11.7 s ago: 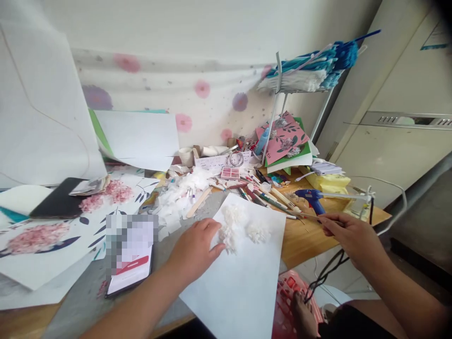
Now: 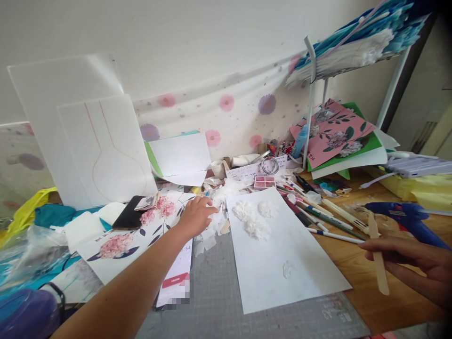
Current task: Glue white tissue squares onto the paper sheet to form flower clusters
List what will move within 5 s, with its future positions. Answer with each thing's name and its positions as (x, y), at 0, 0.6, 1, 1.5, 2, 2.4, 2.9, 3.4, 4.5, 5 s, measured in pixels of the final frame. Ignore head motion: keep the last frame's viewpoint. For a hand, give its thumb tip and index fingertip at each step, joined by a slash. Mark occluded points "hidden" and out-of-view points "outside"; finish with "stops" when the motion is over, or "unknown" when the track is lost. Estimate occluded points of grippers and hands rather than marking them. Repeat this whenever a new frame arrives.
wooden craft stick: (378, 254) (339, 228) (308, 218) (301, 224) (300, 227) (298, 229) (298, 231) (299, 232) (302, 229) (308, 223)
white tissue square: (214, 209) (256, 222) (272, 240) (283, 253) (288, 254) (289, 258) stops
left hand: (208, 218)/(216, 215) (254, 225)/(257, 229) (271, 240)/(275, 243) (275, 251)/(284, 256) (284, 251)/(286, 256) (285, 253)/(288, 257) (284, 252)/(288, 255) (285, 253)/(288, 255) (277, 241)/(278, 242) (275, 261)/(276, 249)
right hand: (375, 257)/(362, 247) (332, 227)/(326, 224) (302, 218)/(298, 223) (295, 224)/(293, 231) (295, 226)/(294, 234) (293, 225)/(293, 234) (293, 228)/(294, 235) (293, 227)/(293, 236) (296, 225)/(297, 232) (303, 216)/(301, 223)

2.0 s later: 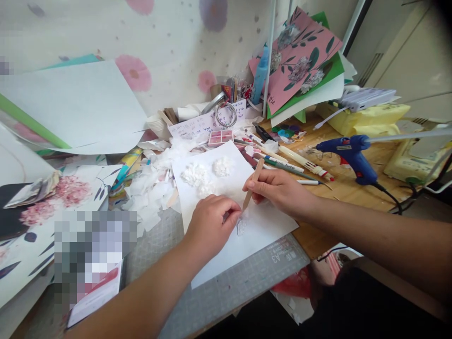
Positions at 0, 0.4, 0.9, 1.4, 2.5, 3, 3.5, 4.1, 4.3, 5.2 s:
wooden craft stick: (253, 185) (251, 187) (251, 189) (251, 190) (255, 186) (260, 179) (253, 180) (244, 191) stops
white tissue square: hidden hidden hidden hidden hidden (221, 217) (218, 204) (240, 216) stops
left hand: (237, 213)/(239, 218) (239, 215)/(241, 218) (237, 214)/(241, 217) (239, 214)/(241, 216) (229, 205)/(231, 206) (228, 226)/(229, 213) (217, 205)/(221, 209) (236, 219)/(236, 224) stops
right hand: (247, 185)/(246, 194) (246, 184)/(246, 193) (246, 186)/(247, 194) (245, 186)/(246, 196) (249, 183)/(250, 190) (255, 171)/(254, 179) (249, 176)/(246, 183) (237, 187)/(237, 196) stops

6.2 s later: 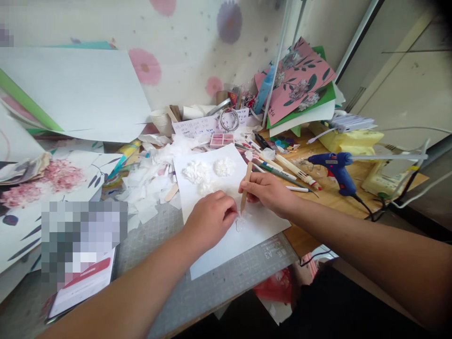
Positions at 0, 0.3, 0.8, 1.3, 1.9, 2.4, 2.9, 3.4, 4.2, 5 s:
wooden craft stick: (246, 188) (257, 183) (250, 188) (259, 185) (277, 180) (274, 182) (267, 184) (243, 197) (249, 185) (240, 191)
white tissue square: hidden hidden hidden hidden hidden (149, 182) (214, 212) (230, 215) (236, 213) (238, 217)
left hand: (233, 213)/(235, 216) (234, 214)/(236, 217) (233, 214)/(236, 217) (223, 209)/(230, 209) (145, 194)/(143, 187) (150, 185)/(149, 181) (210, 213)/(213, 217) (221, 216)/(225, 219) (228, 219)/(232, 222) (229, 219)/(235, 221)
right hand: (240, 184)/(241, 192) (250, 181)/(250, 190) (242, 185)/(245, 192) (256, 178)/(255, 187) (272, 175)/(266, 185) (268, 175)/(265, 189) (261, 180)/(257, 189) (238, 198)/(238, 206) (242, 184)/(242, 192) (236, 191)/(238, 199)

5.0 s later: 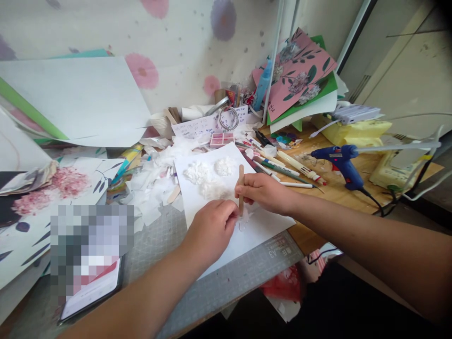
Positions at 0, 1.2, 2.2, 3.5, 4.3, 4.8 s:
wooden craft stick: (241, 190) (244, 189) (283, 172) (235, 195) (247, 186) (255, 182)
white tissue square: hidden hidden (122, 171) (236, 220) (242, 216) (241, 214)
left hand: (231, 218)/(237, 220) (216, 203)/(221, 204) (129, 182)/(128, 182) (231, 224)/(235, 226) (232, 219)/(233, 221) (222, 214)/(229, 213)
right hand: (236, 190)/(239, 198) (237, 189)/(240, 197) (280, 166)/(273, 179) (230, 194)/(237, 205) (240, 181)/(242, 193) (249, 178)/(248, 189)

